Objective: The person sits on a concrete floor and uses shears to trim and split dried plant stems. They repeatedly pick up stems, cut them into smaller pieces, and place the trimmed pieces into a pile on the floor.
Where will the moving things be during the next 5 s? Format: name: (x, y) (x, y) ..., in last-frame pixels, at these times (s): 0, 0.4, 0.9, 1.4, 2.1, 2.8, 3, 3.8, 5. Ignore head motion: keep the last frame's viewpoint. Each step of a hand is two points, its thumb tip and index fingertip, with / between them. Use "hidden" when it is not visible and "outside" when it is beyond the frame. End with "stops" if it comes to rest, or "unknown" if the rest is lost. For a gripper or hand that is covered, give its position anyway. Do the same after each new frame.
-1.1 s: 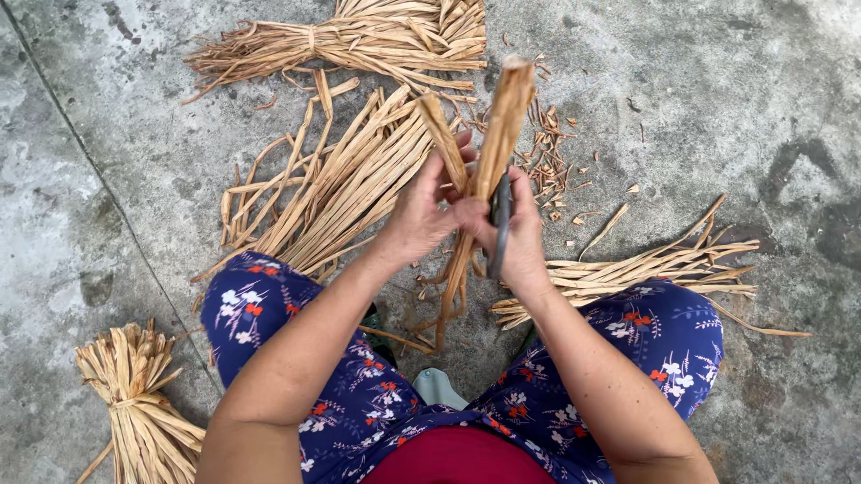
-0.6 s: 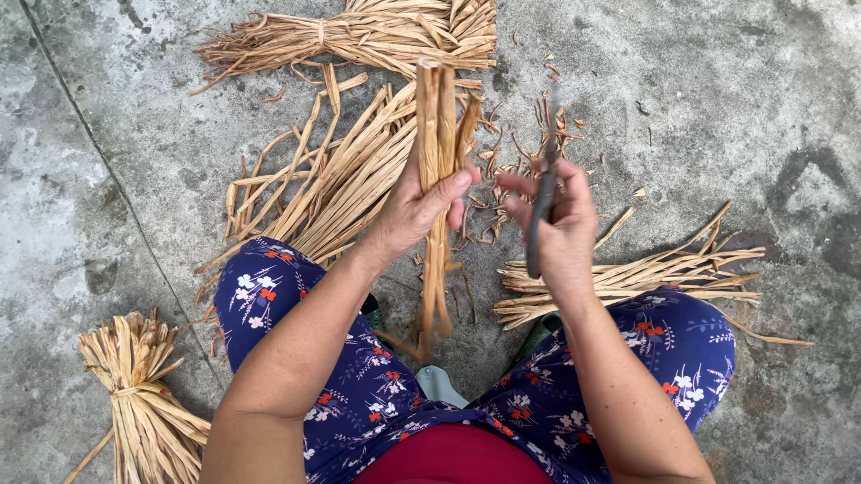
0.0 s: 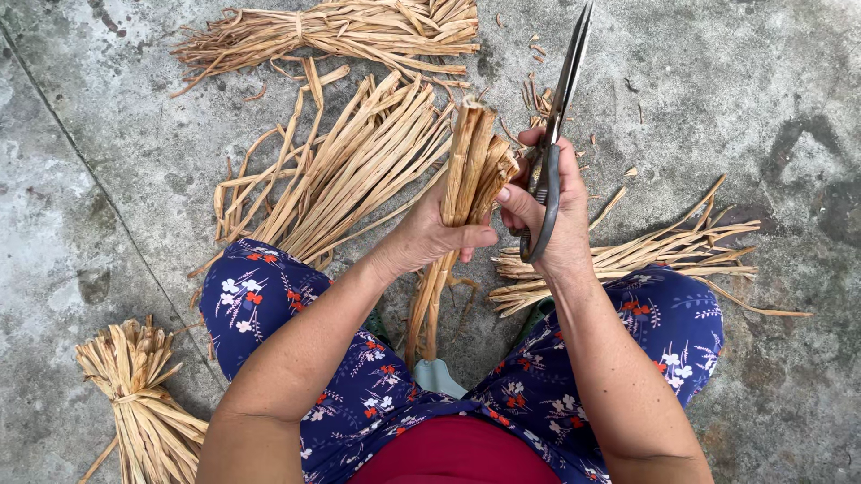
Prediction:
large dark metal shears: (552, 145) (561, 149) (545, 157) (544, 158) (513, 178) (556, 159) (554, 166) (485, 210) (547, 175)
handful of dried plant stems: (457, 208) (427, 199) (447, 211) (444, 213) (426, 196) (444, 209) (447, 212) (428, 197) (454, 216)
left hand: (491, 224)/(493, 189) (465, 194)/(468, 185) (482, 209)/(487, 203) (471, 203)/(485, 194) (459, 189)/(456, 175) (484, 214)/(485, 202) (485, 213)/(483, 204) (453, 182)/(456, 175) (484, 213)/(491, 177)
right hand: (496, 188)/(525, 139) (505, 182)/(539, 139) (496, 191)/(533, 147) (503, 192)/(535, 147) (480, 204)/(509, 148) (503, 190)/(530, 150) (498, 191)/(526, 156) (447, 238)/(474, 186) (488, 198)/(515, 166)

